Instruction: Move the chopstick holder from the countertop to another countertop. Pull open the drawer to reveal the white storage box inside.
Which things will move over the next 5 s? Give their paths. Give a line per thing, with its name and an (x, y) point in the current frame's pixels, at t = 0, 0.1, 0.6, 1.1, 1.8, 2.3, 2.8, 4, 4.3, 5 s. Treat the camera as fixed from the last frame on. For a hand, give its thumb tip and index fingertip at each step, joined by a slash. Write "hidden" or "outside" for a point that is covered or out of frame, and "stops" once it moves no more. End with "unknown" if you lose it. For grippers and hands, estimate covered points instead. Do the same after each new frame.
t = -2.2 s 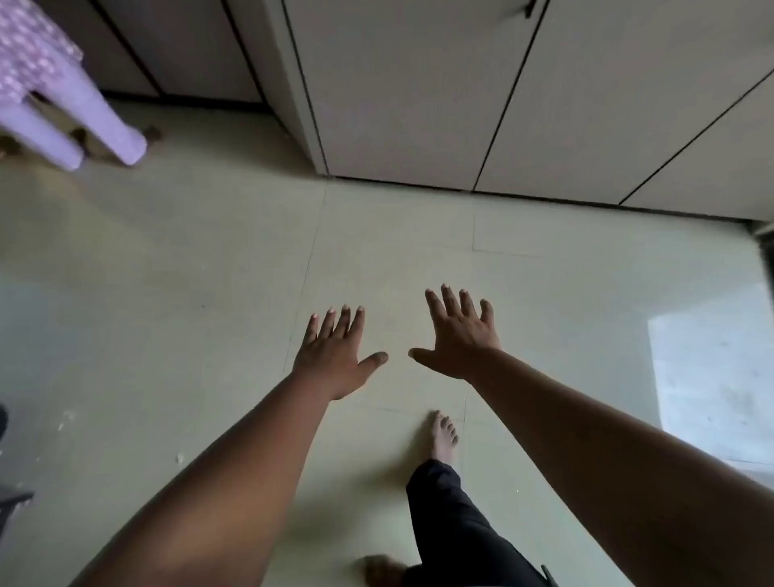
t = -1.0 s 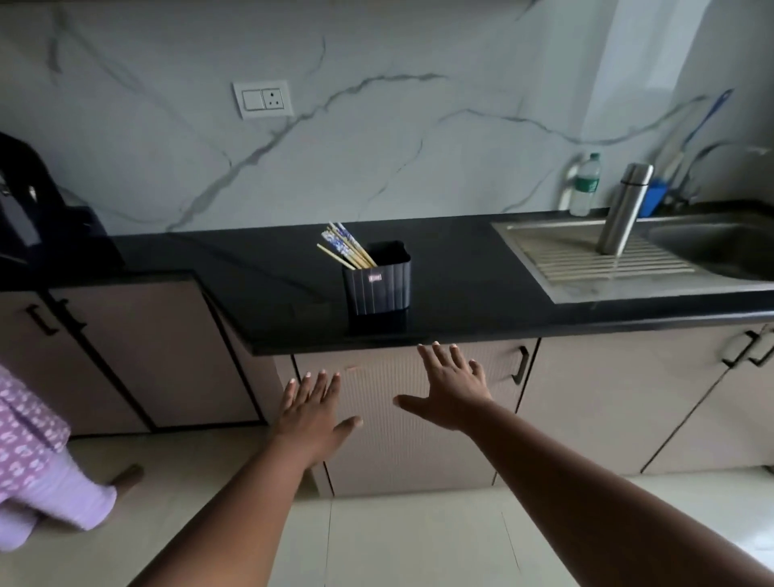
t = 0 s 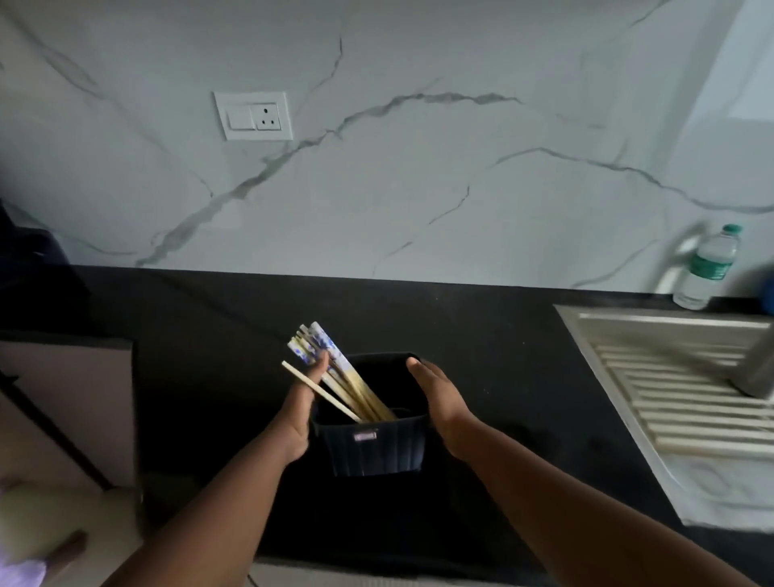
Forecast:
dark ribbed chopstick holder: (371, 421) (376, 411) (373, 399) (370, 513) hidden hidden hidden hidden hidden hidden
left hand: (331, 353)/(351, 372) (346, 354)/(362, 367) (338, 337)/(359, 347) (310, 497)/(333, 486) unknown
right hand: (406, 361)/(408, 361) (411, 357)/(403, 359) (411, 354)/(400, 358) (384, 438)/(379, 461) unknown

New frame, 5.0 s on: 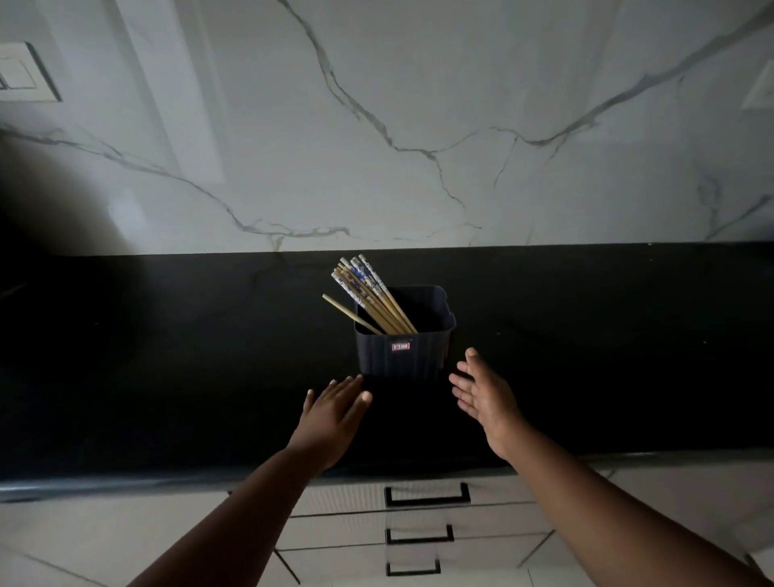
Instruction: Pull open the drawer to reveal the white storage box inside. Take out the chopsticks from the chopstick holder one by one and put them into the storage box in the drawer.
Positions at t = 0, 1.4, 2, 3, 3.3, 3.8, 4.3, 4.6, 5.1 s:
dark ribbed chopstick holder: (404, 335) (404, 335) (404, 335) (404, 335) (404, 335) (405, 339) (411, 360) (414, 385) (413, 386)
drawer with black handle: (423, 495) (420, 508) outside (418, 502) stops
left hand: (364, 393)/(361, 372) (350, 433)/(329, 387) (351, 432)/(328, 388) (350, 434)/(325, 392) (355, 429)/(328, 385) (362, 353)/(331, 328) (387, 389)/(346, 333) (374, 423)/(338, 360) (364, 436)/(323, 382)
right hand: (465, 353)/(455, 364) (447, 523)/(439, 513) outside (379, 509)/(379, 465) (417, 387)/(408, 338) (429, 362)/(417, 320) (434, 351)/(420, 349) (415, 372)/(434, 374) (340, 350)/(359, 325)

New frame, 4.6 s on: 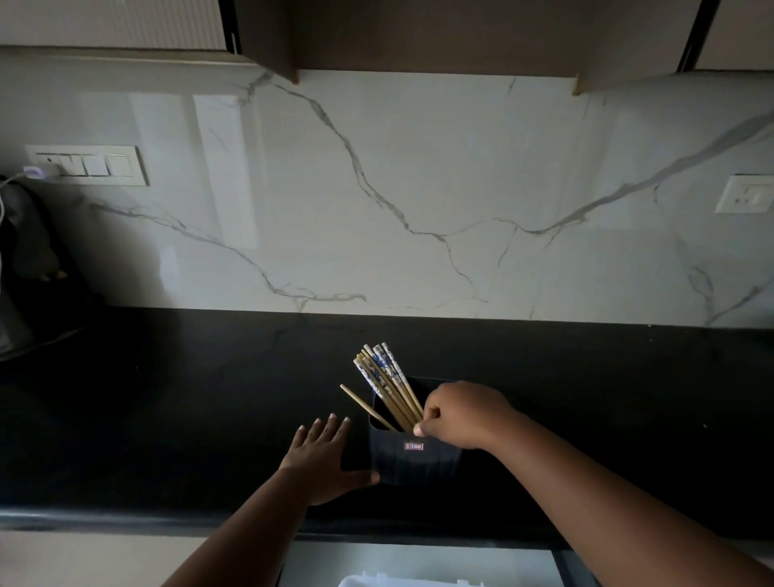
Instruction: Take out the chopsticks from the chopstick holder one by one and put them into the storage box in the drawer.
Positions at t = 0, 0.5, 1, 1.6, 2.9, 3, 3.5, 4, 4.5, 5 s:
pair of blue-patterned wooden chopsticks: hidden (381, 403) (392, 384) (411, 325) (394, 358) (394, 364) (392, 390) (407, 562) outside outside
left hand: (376, 476)/(347, 414) (366, 489)/(331, 435) (364, 487)/(330, 436) (375, 364)/(402, 336) (398, 332)/(403, 328) (400, 336)/(404, 334) (385, 360)/(387, 358) (313, 412)/(329, 416) (351, 471)/(333, 430) (353, 471)/(335, 430)
right hand: (415, 427)/(432, 430) (350, 402)/(369, 381) (378, 370)/(385, 380) (416, 274)/(410, 284) (392, 313)/(390, 313) (391, 317)/(390, 317) (389, 412)/(391, 402) (420, 578)/(416, 575) outside outside

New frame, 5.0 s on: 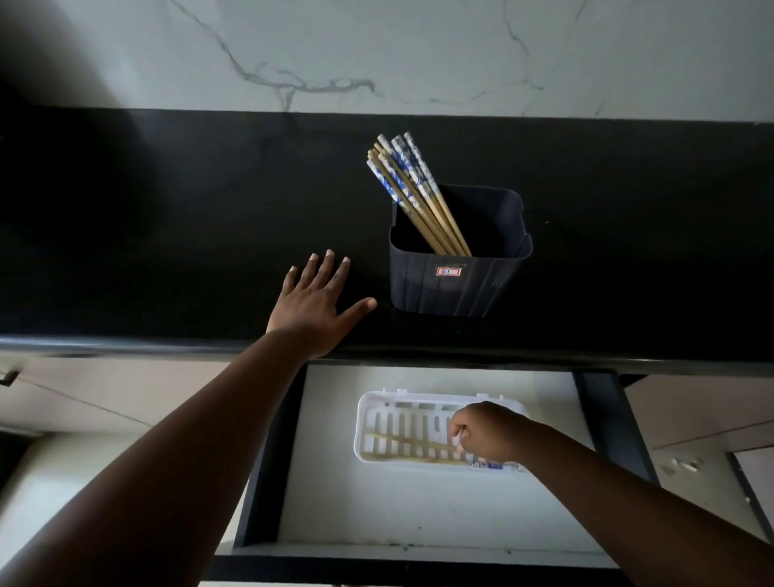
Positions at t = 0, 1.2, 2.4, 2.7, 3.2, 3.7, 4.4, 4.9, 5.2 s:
pair of blue-patterned wooden chopsticks: hidden (411, 203) (425, 44) (416, 144) (431, 321) (441, 429) (433, 445) (444, 450) (444, 450)
left hand: (371, 300)/(346, 255) (369, 297)/(342, 250) (431, 73)/(452, 81) (425, 82)/(412, 101) (384, 194)/(385, 224) (366, 292)/(349, 257) stops
right hand: (471, 435)/(453, 438) (389, 186)/(404, 184) (499, 44)/(487, 109) (416, 171)/(413, 154) (436, 329)/(433, 325) (465, 430)/(462, 438) (451, 440)/(439, 429) (407, 220)/(406, 221) (394, 197)/(402, 191)

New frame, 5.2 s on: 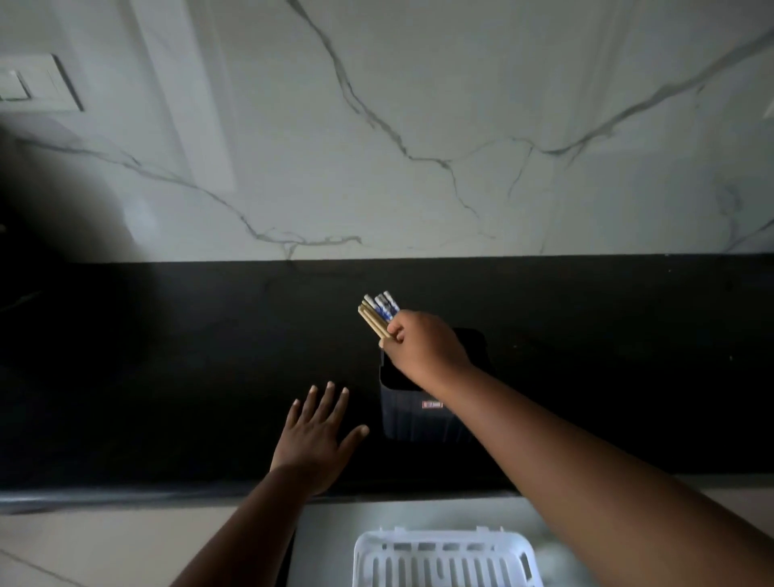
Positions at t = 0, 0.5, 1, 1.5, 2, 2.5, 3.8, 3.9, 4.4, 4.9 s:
pair of blue-patterned wooden chopsticks: (397, 345) (394, 342) (469, 257) (432, 527) (442, 566) (432, 568) (438, 571) (443, 567) (443, 567) hidden
right hand: (381, 341)/(388, 334) (377, 326)/(383, 326) (463, 196)/(463, 184) (390, 513)/(382, 497) (411, 574)/(420, 572) (435, 561)/(423, 567) (424, 553)/(413, 541) (419, 544)/(410, 535) (406, 335)/(404, 330) (404, 344)/(413, 336)

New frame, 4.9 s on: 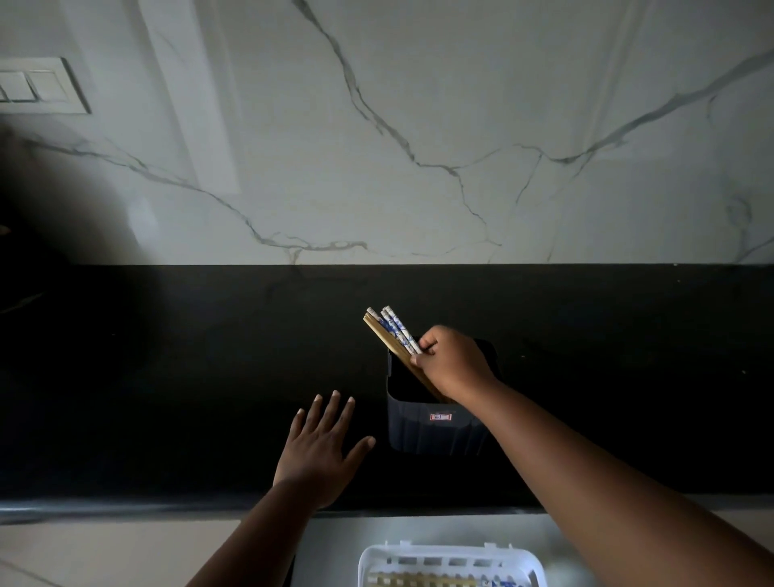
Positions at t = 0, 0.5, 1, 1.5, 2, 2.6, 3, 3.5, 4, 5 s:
pair of blue-patterned wooden chopsticks: (417, 353) (438, 345) (445, 290) (407, 274) (414, 353) (448, 584) outside outside outside hidden
left hand: (369, 438)/(347, 390) (368, 439)/(345, 391) (409, 352)/(430, 302) (404, 254)/(422, 242) (393, 269)/(393, 275) (368, 445)/(355, 408) (371, 447)/(357, 405) stops
right hand: (412, 355)/(421, 347) (422, 347)/(438, 350) (443, 240)/(440, 245) (445, 241)/(445, 255) (400, 371)/(398, 362) outside outside outside (427, 524)/(423, 518) (384, 326)/(389, 323)

